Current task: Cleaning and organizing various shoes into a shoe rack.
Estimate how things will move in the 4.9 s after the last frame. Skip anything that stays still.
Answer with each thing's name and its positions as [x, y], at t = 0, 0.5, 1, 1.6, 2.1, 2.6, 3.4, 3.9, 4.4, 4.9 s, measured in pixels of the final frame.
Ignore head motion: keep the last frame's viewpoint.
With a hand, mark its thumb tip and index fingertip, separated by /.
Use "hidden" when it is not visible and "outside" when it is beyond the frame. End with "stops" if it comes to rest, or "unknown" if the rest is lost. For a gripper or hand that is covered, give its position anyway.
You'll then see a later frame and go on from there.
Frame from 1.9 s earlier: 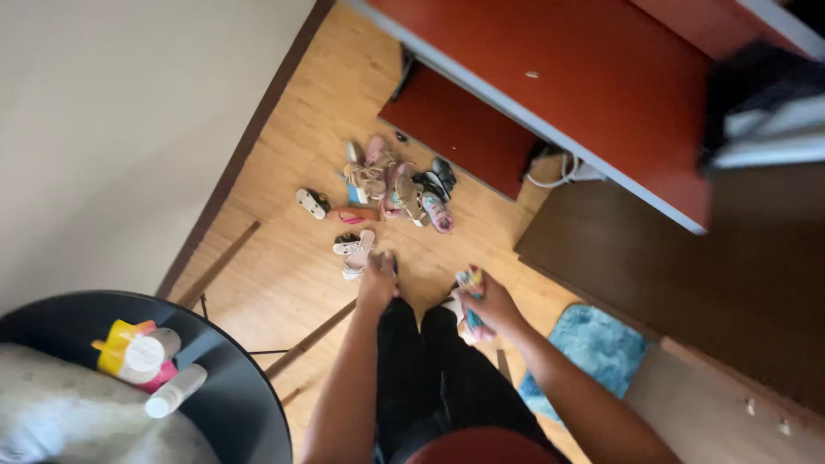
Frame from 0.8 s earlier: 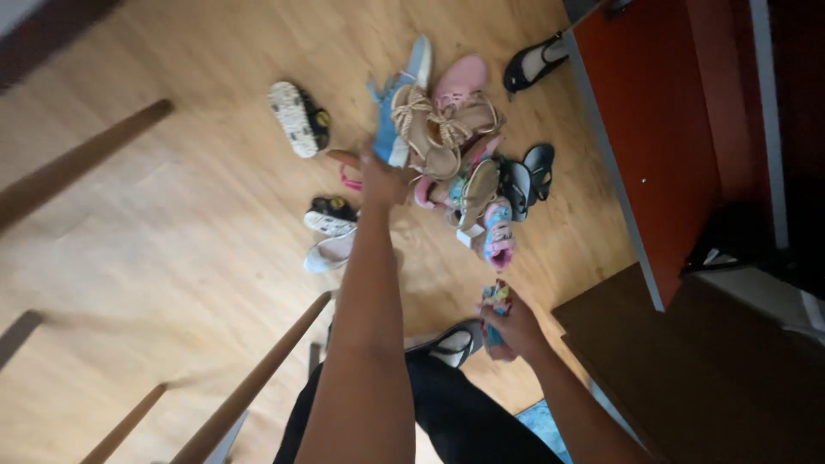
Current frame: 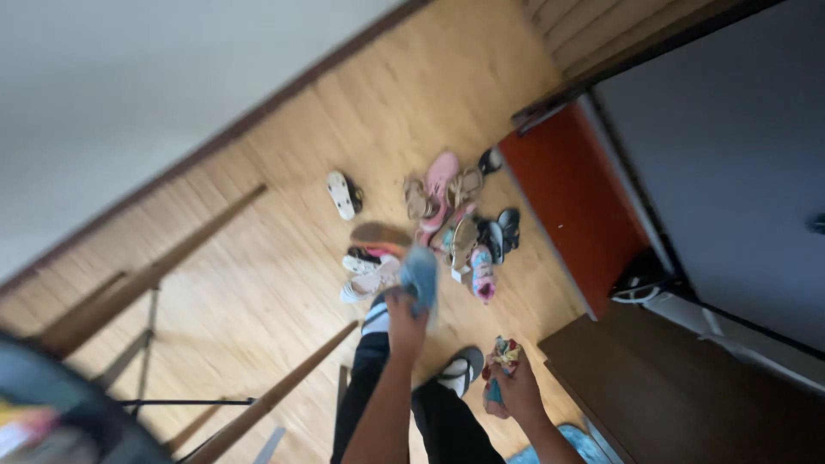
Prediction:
light blue sneaker with white sole: [419, 277] [506, 380] [677, 397] [747, 414] [809, 411] outside [823, 457] [756, 423] [721, 368] [722, 370]
multicolored cleaning cloth: [500, 371] [528, 456] outside [800, 462] [814, 452] outside outside outside outside outside
left hand: [426, 311]/[414, 301] [476, 411]/[479, 407] [672, 406]/[651, 381] [801, 451]/[789, 441] outside outside outside outside/[754, 402] [785, 384]/[691, 375] [778, 372]/[695, 366]
right hand: [493, 366]/[495, 354] [507, 460]/[517, 425] outside/[732, 431] [797, 441]/[811, 436] outside outside outside outside outside outside

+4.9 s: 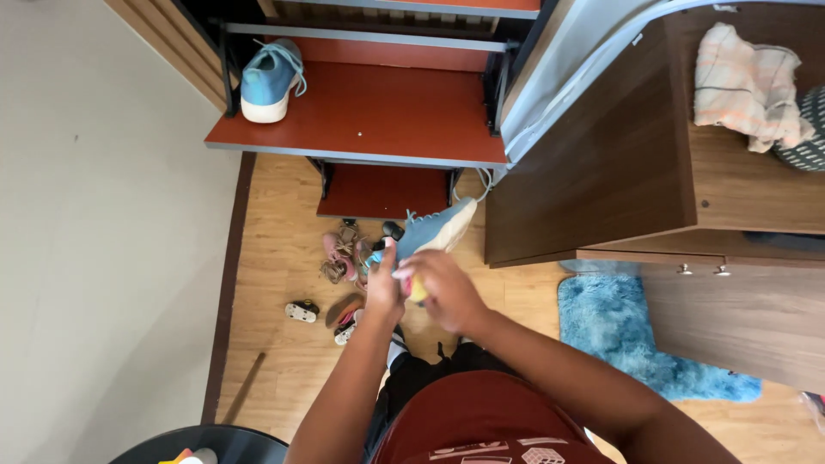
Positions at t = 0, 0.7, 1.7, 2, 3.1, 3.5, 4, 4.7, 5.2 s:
light blue sneaker with white sole: [432, 236] [431, 232] [429, 245] [432, 248] [449, 233] [436, 244] [434, 238] [432, 236] [451, 230]
multicolored cleaning cloth: [412, 284] [420, 277] [458, 234] [458, 244] [438, 263] [502, 216] [477, 226] [461, 240] [440, 257]
left hand: [386, 241]/[393, 258] [388, 241]/[394, 257] [402, 243]/[408, 246] [413, 245]/[422, 247] [410, 249]/[413, 248] [401, 245]/[408, 245] [409, 252]/[408, 245] [407, 251]/[410, 245] [408, 238]/[410, 241]
right hand: [418, 295]/[402, 274] [421, 287]/[415, 264] [465, 238]/[451, 228] [450, 259]/[446, 249] [423, 288]/[420, 274] [506, 213]/[490, 202] [471, 234]/[460, 234] [456, 249]/[449, 249] [421, 292]/[413, 271]

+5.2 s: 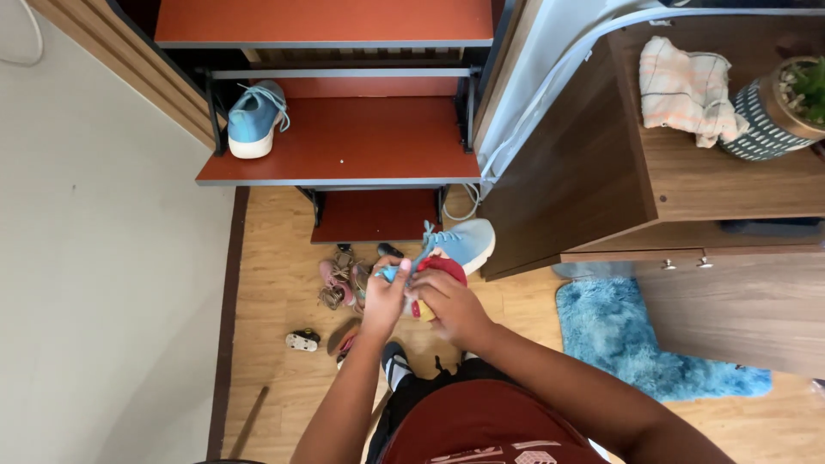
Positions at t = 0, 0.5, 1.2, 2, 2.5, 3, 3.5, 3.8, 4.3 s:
light blue sneaker with white sole: [449, 255] [431, 267] [429, 263] [440, 249] [443, 247] [420, 253] [428, 264] [448, 248] [429, 251]
multicolored cleaning cloth: [437, 282] [479, 233] [466, 242] [496, 237] [502, 234] [437, 231] [448, 231] [422, 264] [443, 248]
left hand: [406, 265]/[409, 268] [404, 273]/[401, 272] [401, 265]/[401, 269] [426, 287]/[394, 235] [395, 265]/[395, 257] [414, 271]/[389, 242] [419, 279]/[395, 241] [410, 280]/[386, 235] [420, 272]/[395, 232]
right hand: [420, 318]/[412, 297] [480, 246]/[473, 227] [469, 250]/[468, 224] [478, 224]/[496, 206] [486, 220]/[507, 207] [437, 244]/[431, 226] [464, 244]/[455, 227] [409, 291]/[405, 273] [439, 247]/[439, 236]

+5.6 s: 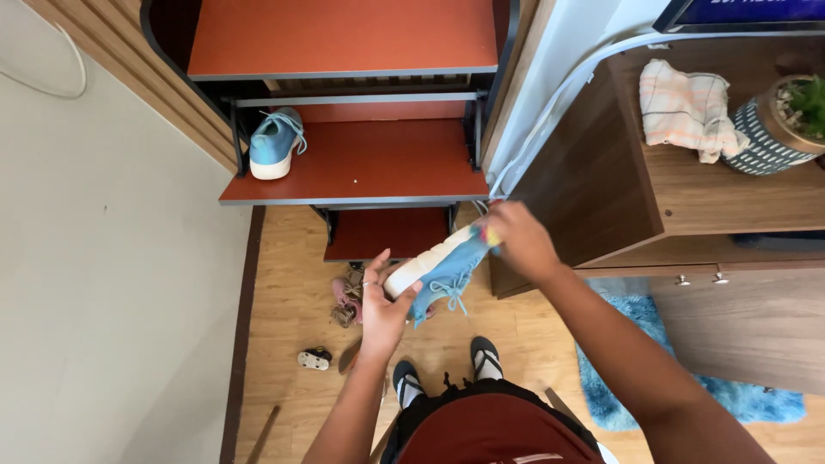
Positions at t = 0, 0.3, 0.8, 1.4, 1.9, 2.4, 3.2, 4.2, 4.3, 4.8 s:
light blue sneaker with white sole: [440, 269] [433, 265] [435, 263] [441, 264] [432, 267] [437, 261] [445, 248] [399, 252] [390, 252] [359, 206]
multicolored cleaning cloth: [490, 232] [442, 263] [501, 223] [506, 241] [471, 248] [442, 279] [436, 278] [437, 248] [444, 238] [393, 237]
left hand: [422, 288]/[388, 251] [422, 284]/[393, 252] [399, 278]/[378, 255] [430, 299]/[404, 256] [400, 264]/[396, 271] [399, 275]/[409, 301] [402, 265]/[405, 274] [353, 278]/[357, 281] [341, 282]/[344, 286] [335, 218]/[314, 229]
right hand: [491, 233]/[485, 226] [450, 275]/[438, 259] [495, 221]/[494, 198] [489, 235]/[488, 218] [483, 260]/[469, 236] [431, 294]/[418, 285] [431, 292]/[416, 281] [431, 254]/[430, 252] [441, 238]/[432, 233] [378, 245]/[375, 198]

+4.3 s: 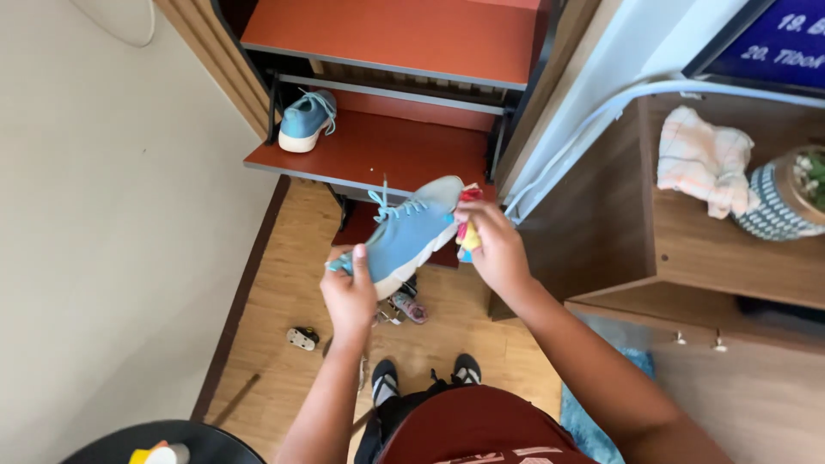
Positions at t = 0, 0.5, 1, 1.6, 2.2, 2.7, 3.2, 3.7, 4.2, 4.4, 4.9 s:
light blue sneaker with white sole: [407, 236] [384, 186] [384, 152] [380, 149] [367, 144] stops
multicolored cleaning cloth: [467, 224] [415, 220] [413, 188] [408, 182] [395, 224] [469, 400] [472, 380] [454, 359] [462, 351] [467, 355] [459, 366]
pink lace-up sneaker: [349, 280] [349, 280] [349, 280] [349, 280] [349, 280] [349, 280] [349, 280] [349, 280] [349, 280] [352, 313] [366, 341]
left hand: [360, 249]/[362, 253] [367, 187]/[345, 195] [382, 164]/[361, 148] [378, 176]/[357, 147] [306, 204]/[293, 192] [387, 391]/[374, 384] [414, 397]/[407, 399] [388, 350]/[382, 344] [388, 329]/[377, 323] [383, 329]/[374, 327] [408, 365]/[402, 362]
right hand: [464, 224]/[456, 218] [399, 224]/[405, 179] [395, 181]/[401, 167] [395, 173]/[400, 160] [384, 241]/[382, 203] [453, 401]/[451, 373] [455, 385]/[453, 369] [443, 361]/[440, 348] [452, 355]/[449, 341] [455, 358]/[453, 344] [448, 362]/[448, 349]

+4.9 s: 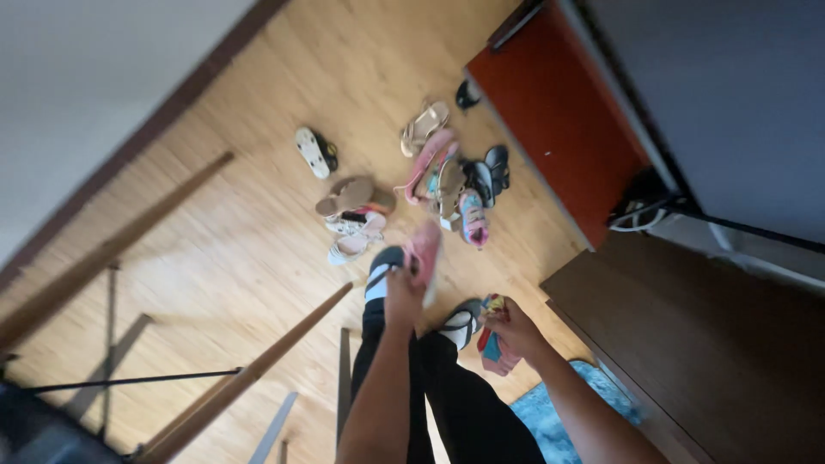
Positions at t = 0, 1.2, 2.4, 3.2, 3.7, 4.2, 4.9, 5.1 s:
multicolored cleaning cloth: [495, 338] outside [787, 430] outside outside outside hidden hidden
left hand: [424, 286]/[414, 275] outside outside outside outside outside outside outside
right hand: [486, 325]/[489, 305] outside outside outside outside unknown

